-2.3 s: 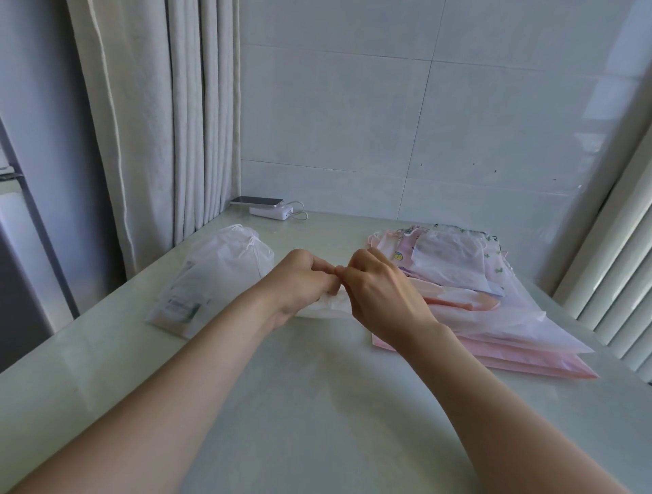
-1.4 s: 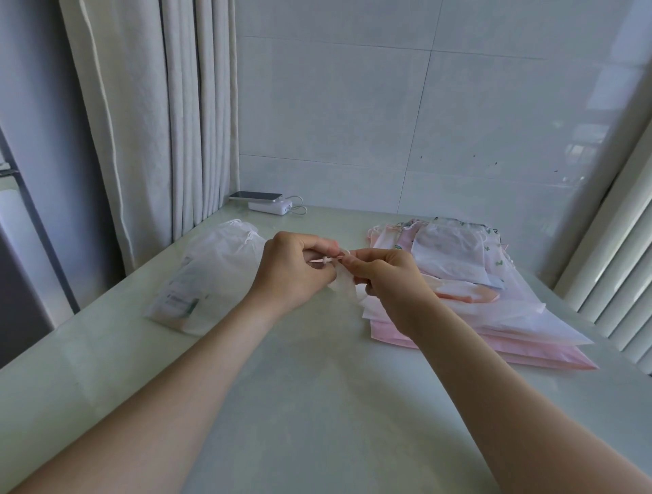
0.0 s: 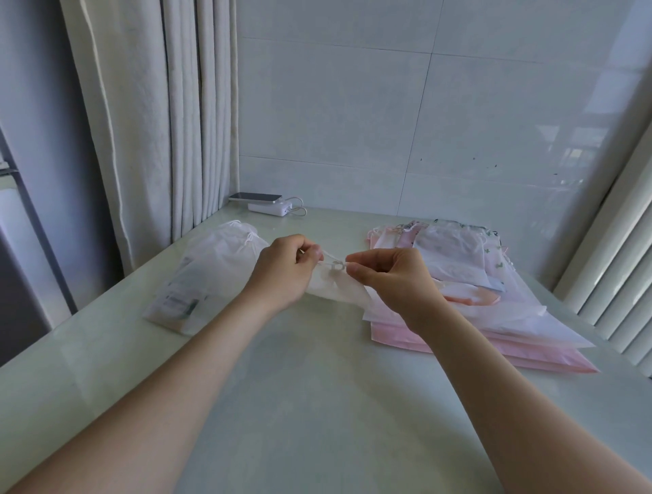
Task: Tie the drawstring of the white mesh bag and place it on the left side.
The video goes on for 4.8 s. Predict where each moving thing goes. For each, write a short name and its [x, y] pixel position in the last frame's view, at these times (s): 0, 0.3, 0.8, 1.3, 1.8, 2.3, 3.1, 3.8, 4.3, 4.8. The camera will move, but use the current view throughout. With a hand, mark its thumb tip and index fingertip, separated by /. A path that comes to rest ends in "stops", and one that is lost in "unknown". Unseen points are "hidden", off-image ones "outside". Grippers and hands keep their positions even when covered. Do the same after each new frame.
white mesh drawstring bag: [335, 282] [337, 276] [350, 273] [340, 260] [343, 236] [264, 279] [225, 275] [216, 275] stops
left hand: [315, 247]/[319, 259] [316, 245]/[318, 256] [317, 258]/[320, 235] [317, 254]/[315, 222] [313, 210]/[315, 222] [241, 222]/[228, 220] [247, 266]/[232, 249] [349, 292]/[362, 287] [368, 309]/[380, 305] [366, 313]/[379, 307]
right hand: [351, 266]/[351, 263] [363, 265]/[357, 272] [385, 263]/[379, 264] [370, 238]/[364, 243] [384, 219]/[392, 194] [293, 269]/[289, 240] [265, 274]/[273, 250] [418, 270]/[408, 268] [410, 290]/[408, 252] [413, 282]/[409, 266]

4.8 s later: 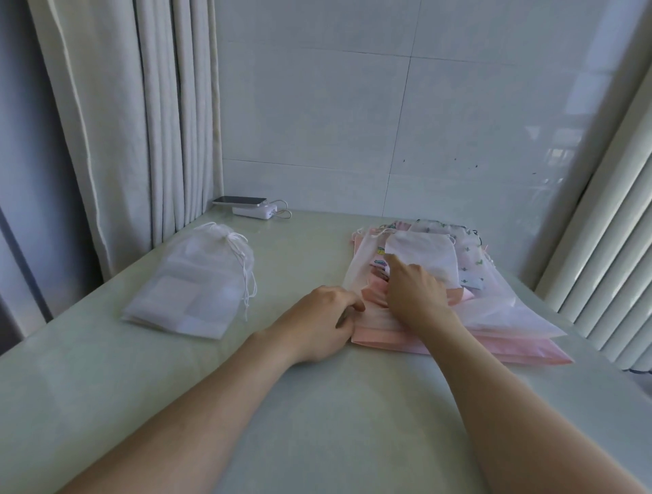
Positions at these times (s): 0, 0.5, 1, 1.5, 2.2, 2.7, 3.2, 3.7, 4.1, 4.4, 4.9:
white mesh drawstring bag: [423, 256] [407, 247] [326, 258] [347, 244] [326, 266] [315, 265] [323, 266] [325, 265] [327, 264] [327, 268] [324, 269]
left hand: [347, 314]/[361, 308] [345, 312]/[360, 304] [298, 270]/[260, 228] [292, 232]/[295, 225] [310, 284]/[298, 271] [279, 257]/[272, 269] [267, 256]/[283, 250] [240, 243]/[252, 236] [242, 237]/[247, 227] [259, 248]/[273, 238] [287, 273]/[279, 285]
right hand: [395, 282]/[391, 266] [414, 270]/[405, 278] [405, 256]/[390, 251] [361, 258]/[379, 243] [344, 271]/[345, 268] [350, 251]/[353, 249] [400, 237]/[393, 242] [401, 253]/[394, 242] [403, 263]/[411, 246] [394, 269]/[396, 248] [357, 273]/[355, 275]

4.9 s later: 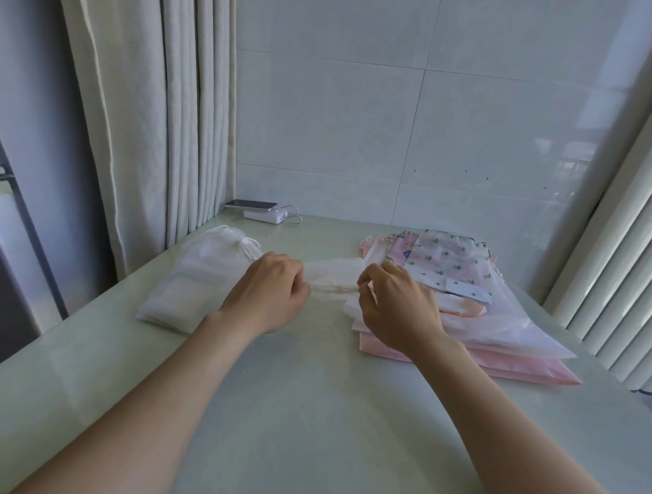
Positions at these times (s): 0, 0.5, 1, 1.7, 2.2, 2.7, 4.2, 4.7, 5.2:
white mesh drawstring bag: [333, 276] [332, 279] [330, 280] [332, 276] [342, 279] [343, 291] [337, 281] [338, 293] [347, 293]
left hand: [298, 280]/[290, 291] [290, 276]/[294, 281] [293, 259]/[288, 269] [322, 288]/[328, 294] [327, 285]/[337, 285] [331, 287]/[349, 263] [324, 252]/[347, 253] [336, 275]/[336, 272] [340, 274]/[342, 286]
right hand: [367, 282]/[365, 284] [381, 290]/[381, 292] [389, 309]/[382, 310] [368, 271]/[350, 263] [356, 299]/[341, 308] [357, 287]/[340, 285] [310, 318]/[325, 298] [341, 275]/[334, 295] [360, 270]/[351, 271]

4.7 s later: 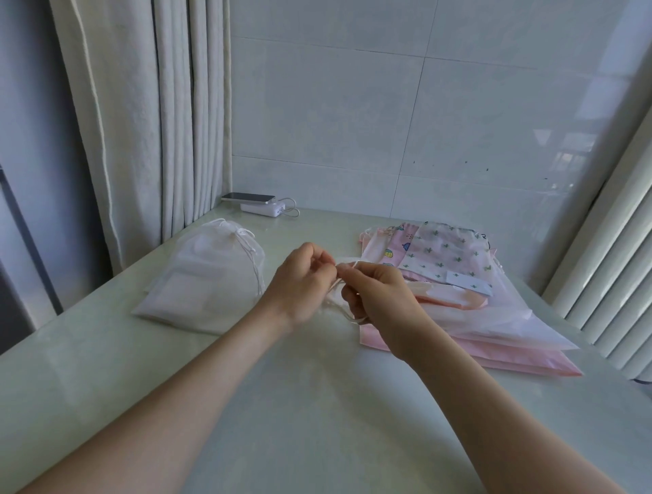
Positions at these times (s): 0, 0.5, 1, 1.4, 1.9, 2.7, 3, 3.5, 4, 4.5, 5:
white mesh drawstring bag: [338, 286] [348, 286] [347, 289] [346, 284] [342, 288] [335, 284] [329, 280] [333, 276] [336, 276] [333, 275] [331, 273]
left hand: [336, 267]/[335, 265] [340, 267]/[342, 278] [342, 272]/[341, 285] [361, 298]/[358, 316] [347, 275]/[348, 297] [329, 281]/[330, 289] [330, 287]/[318, 262] [329, 277]/[336, 278] [332, 246]/[334, 305] [321, 287]/[314, 305] [319, 286]/[331, 301]
right hand: [341, 268]/[334, 288] [361, 263]/[351, 263] [398, 262]/[381, 251] [376, 255]/[361, 241] [357, 277]/[340, 256] [345, 286]/[341, 288] [351, 286]/[346, 297] [350, 268]/[336, 277] [350, 267]/[338, 277] [375, 273]/[356, 277] [372, 278]/[360, 290]

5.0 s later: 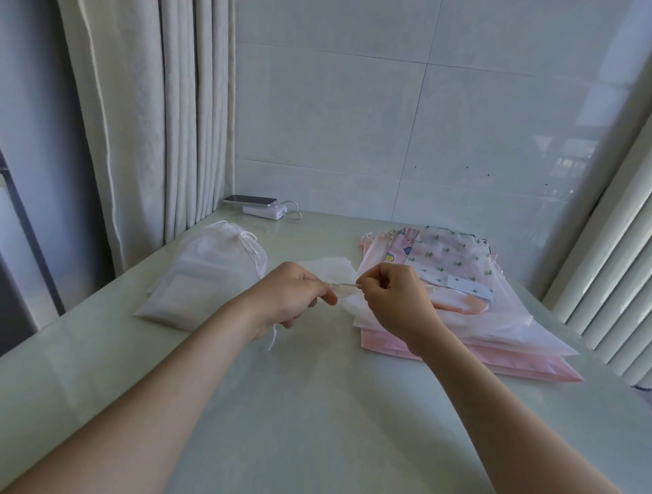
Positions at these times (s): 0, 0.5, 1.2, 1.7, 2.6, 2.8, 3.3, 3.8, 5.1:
white mesh drawstring bag: [333, 276] [335, 273] [335, 281] [342, 287] [346, 300] [346, 301] [348, 293] [347, 291] [331, 286]
left hand: [321, 290]/[332, 305] [316, 269]/[322, 278] [309, 256]/[311, 273] [319, 251]/[325, 270] [340, 271]/[334, 285] [344, 282]/[343, 291] [345, 308]/[339, 319] [350, 311]/[347, 321] [328, 296]/[327, 269]
right hand: [373, 282]/[361, 293] [350, 273]/[354, 270] [355, 269]/[367, 297] [348, 285]/[357, 304] [350, 277]/[349, 288] [358, 276]/[353, 286] [367, 272]/[358, 269] [376, 243]/[376, 234] [340, 290]/[334, 291]

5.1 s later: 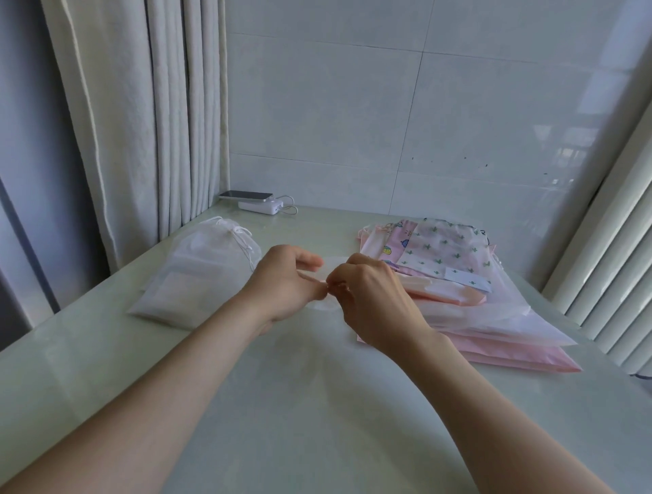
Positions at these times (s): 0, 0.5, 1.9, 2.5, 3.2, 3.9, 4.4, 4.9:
white mesh drawstring bag: [326, 280] [330, 283] [341, 286] [332, 291] [335, 282] [341, 267] [335, 243] [252, 258]
left hand: [323, 291]/[322, 264] [331, 270]/[318, 272] [346, 287]/[334, 279] [328, 251]/[327, 295] [314, 276]/[288, 286] [327, 261]/[317, 255] [307, 232]/[311, 240] [214, 213]/[205, 198]
right hand: [335, 284]/[329, 286] [337, 272]/[328, 280] [346, 272]/[340, 279] [333, 276]/[330, 284] [357, 285]/[357, 299] [373, 248]/[370, 255] [370, 249]/[386, 212] [279, 260]/[275, 242]

